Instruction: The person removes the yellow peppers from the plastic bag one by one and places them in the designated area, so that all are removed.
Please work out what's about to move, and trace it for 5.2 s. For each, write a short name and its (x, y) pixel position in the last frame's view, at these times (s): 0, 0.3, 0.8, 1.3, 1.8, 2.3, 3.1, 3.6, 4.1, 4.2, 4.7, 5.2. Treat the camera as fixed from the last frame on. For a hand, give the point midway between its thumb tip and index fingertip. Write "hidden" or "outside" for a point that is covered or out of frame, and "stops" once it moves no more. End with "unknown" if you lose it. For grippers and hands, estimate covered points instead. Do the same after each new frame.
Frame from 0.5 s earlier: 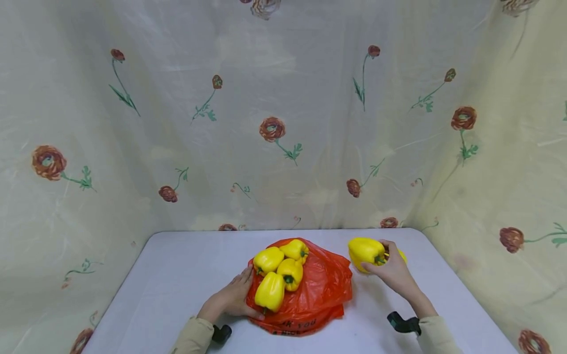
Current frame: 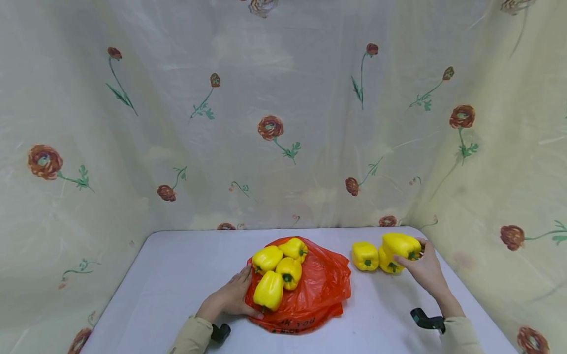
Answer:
yellow bell pepper: (401, 247) (416, 249) (423, 254) (421, 260) (420, 265) stops
right hand: (403, 242) (417, 244) (424, 250) (421, 258) (419, 262) (417, 260) (424, 258) unknown

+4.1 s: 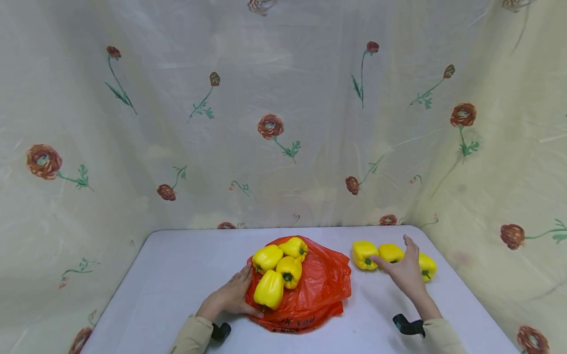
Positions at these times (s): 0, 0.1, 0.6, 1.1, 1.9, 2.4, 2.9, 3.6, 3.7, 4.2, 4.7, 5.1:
yellow bell pepper: (269, 289) (269, 289) (269, 289) (269, 289) (269, 289) (269, 289) (269, 289) (271, 287) (273, 284) (293, 274) (339, 268) (365, 267)
right hand: (388, 241) (381, 241) (346, 254) (329, 268) (300, 284) (286, 279) (279, 281) (282, 278) (284, 275) (304, 265) (347, 259) (373, 258)

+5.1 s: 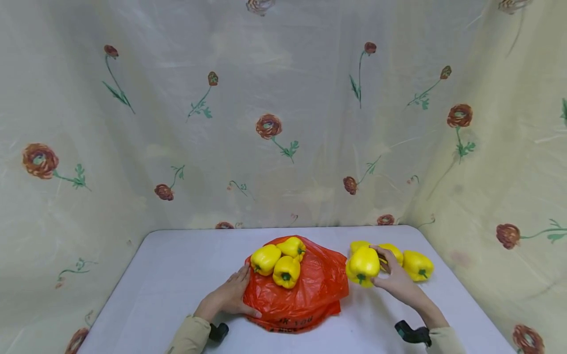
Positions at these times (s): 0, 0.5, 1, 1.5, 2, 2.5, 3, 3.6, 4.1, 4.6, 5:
yellow bell pepper: (362, 266) (373, 270) (374, 280) stops
right hand: (370, 257) (380, 260) (379, 268) (378, 271) (379, 270) (379, 265) (379, 259) (371, 256) (352, 251) (332, 246) (316, 243)

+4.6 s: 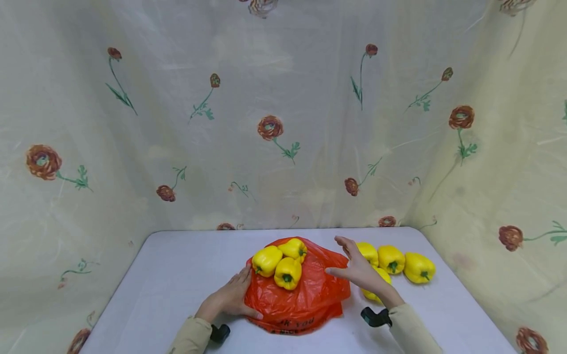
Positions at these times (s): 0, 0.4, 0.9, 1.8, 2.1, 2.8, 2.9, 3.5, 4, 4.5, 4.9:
right hand: (334, 248) (318, 244) (305, 253) (300, 256) (298, 257) (296, 260) (296, 261) (297, 264) (297, 264) (296, 263) (300, 261)

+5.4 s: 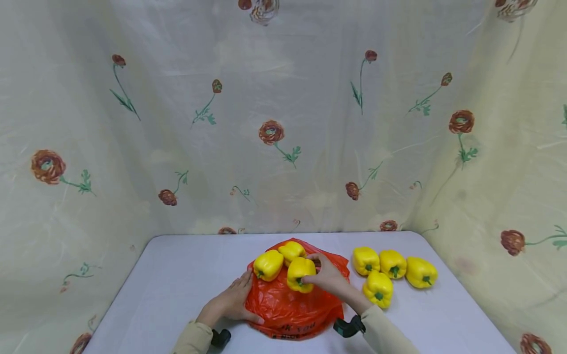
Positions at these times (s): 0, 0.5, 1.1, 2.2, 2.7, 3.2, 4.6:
yellow bell pepper: (301, 274) (318, 273) (350, 273) (407, 279) (413, 291) (410, 299) (410, 299)
right hand: (309, 264) (325, 262) (356, 263) (409, 266) (413, 276) (410, 282) (419, 284)

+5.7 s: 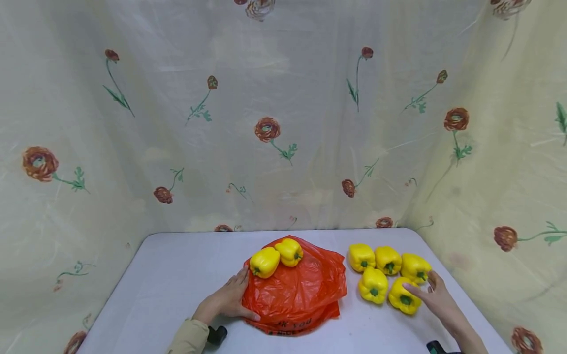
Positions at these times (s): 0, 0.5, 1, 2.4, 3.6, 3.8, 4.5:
right hand: (417, 269) (397, 254) (361, 253) (305, 237) (294, 237) stops

